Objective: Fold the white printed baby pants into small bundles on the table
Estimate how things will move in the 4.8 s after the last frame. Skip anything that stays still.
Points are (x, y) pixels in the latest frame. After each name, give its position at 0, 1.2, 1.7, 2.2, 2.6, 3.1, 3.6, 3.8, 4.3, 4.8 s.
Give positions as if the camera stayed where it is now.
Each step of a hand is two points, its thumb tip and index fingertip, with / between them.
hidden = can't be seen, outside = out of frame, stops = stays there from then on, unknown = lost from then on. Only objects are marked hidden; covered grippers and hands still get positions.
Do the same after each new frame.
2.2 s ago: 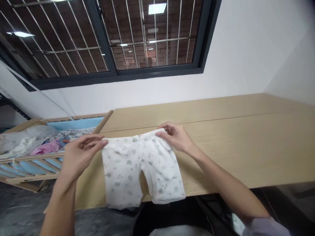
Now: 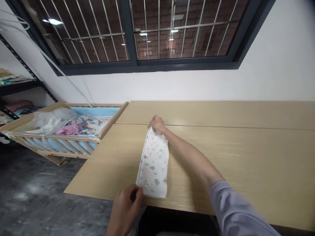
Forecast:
white printed baby pants: (154, 163) (153, 162) (154, 155) (158, 165) (157, 149) (158, 145) (157, 144) (156, 146) (156, 144) (163, 144)
left hand: (142, 187)/(141, 203) (155, 210)/(154, 190) (146, 202)/(150, 190) unknown
right hand: (152, 124)/(152, 121) (150, 137)/(146, 130) (153, 171)/(149, 167) (175, 206)/(163, 202) (163, 134)/(161, 133) (155, 137)/(151, 132) (149, 149)/(143, 141) (151, 139)/(147, 132) (161, 155)/(157, 147) (175, 155)/(171, 154)

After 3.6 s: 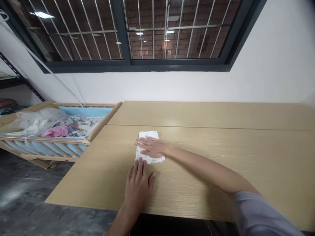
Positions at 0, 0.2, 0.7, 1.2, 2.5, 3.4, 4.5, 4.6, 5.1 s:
white printed baby pants: (150, 147) (149, 149) (148, 147) (155, 147) (157, 140) (158, 133) (158, 142) stops
left hand: (152, 175)/(146, 162) (152, 175)/(146, 162) (141, 168)/(145, 163) (144, 161)/(148, 163) (157, 147)/(152, 135) (152, 136)/(150, 132) (170, 164)/(165, 153) (170, 165)/(165, 152) (156, 143)/(152, 143)
right hand: (141, 153)/(136, 144) (144, 141)/(140, 134) (153, 158)/(149, 150) (168, 159)/(163, 158) (162, 144)/(160, 134) (165, 129)/(165, 119) (159, 147)/(152, 141) (160, 143)/(153, 136) (166, 131)/(163, 124)

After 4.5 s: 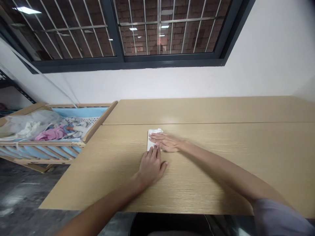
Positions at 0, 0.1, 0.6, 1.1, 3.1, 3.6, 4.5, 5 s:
white printed baby pants: (154, 140) (154, 141) (156, 140) (156, 141) hidden outside (151, 155) (155, 155)
left hand: (167, 162)/(162, 151) (166, 163)/(161, 150) (152, 142)/(149, 141) (152, 138)/(149, 138) unknown
right hand: (155, 145)/(148, 140) (156, 141)/(149, 135) (162, 129)/(159, 122) (157, 137)/(160, 132) (116, 234)/(112, 227) outside (167, 122)/(166, 121) (168, 122)/(167, 122)

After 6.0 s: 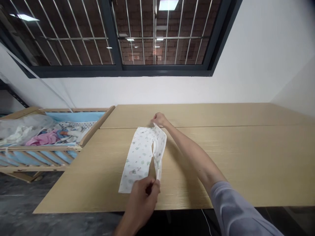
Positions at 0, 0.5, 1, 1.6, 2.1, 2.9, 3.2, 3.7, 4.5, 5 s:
white printed baby pants: (144, 156) (138, 162) (138, 155) (139, 161) (139, 156) (149, 153) (148, 149) (148, 143) (148, 150) (147, 148)
left hand: (158, 180)/(156, 196) (121, 195)/(121, 208) (139, 209)/(136, 190) (139, 208)/(139, 188) (129, 203)/(134, 189) (133, 160)/(141, 153) (141, 132)/(142, 135) (154, 175)/(147, 164) (150, 174)/(146, 163) (137, 164)/(141, 164)
right hand: (153, 122)/(154, 121) (138, 126)/(139, 125) (124, 189)/(113, 175) (140, 134)/(137, 129) (144, 195)/(136, 182) (158, 153)/(153, 151) (152, 134)/(151, 132) (140, 162)/(131, 152) (142, 141)/(138, 134) (159, 162)/(155, 160)

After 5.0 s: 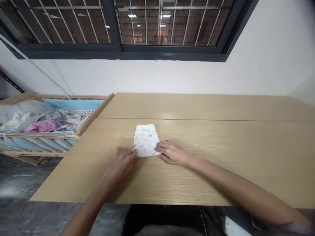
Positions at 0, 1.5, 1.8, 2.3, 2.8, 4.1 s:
white printed baby pants: (146, 141) (147, 132) (148, 132) (147, 128) (150, 139) (149, 141)
left hand: (134, 157)/(139, 157) (150, 137)/(145, 125) (150, 139)/(147, 127) (139, 132)/(141, 129) (146, 141)/(141, 134) (160, 161)/(153, 148)
right hand: (158, 156)/(154, 153) (149, 140)/(148, 127) (151, 140)/(150, 126) (153, 130)/(150, 121) (150, 129)/(152, 123) (148, 136)/(142, 129)

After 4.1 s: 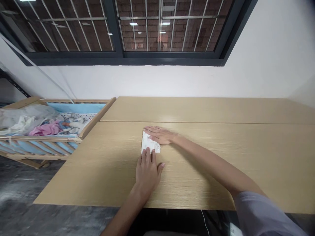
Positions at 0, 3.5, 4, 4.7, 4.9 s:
white printed baby pants: (150, 143) (125, 187) (156, 161) (159, 153) (156, 154)
left hand: (162, 163)/(155, 150) (77, 155)/(75, 148) (140, 122)/(139, 123) (166, 135)/(160, 133) (203, 188)/(186, 187)
right hand: (149, 138)/(144, 131) (156, 163)/(150, 154) (174, 127)/(171, 126) (171, 122)/(170, 122) (170, 124)/(172, 124)

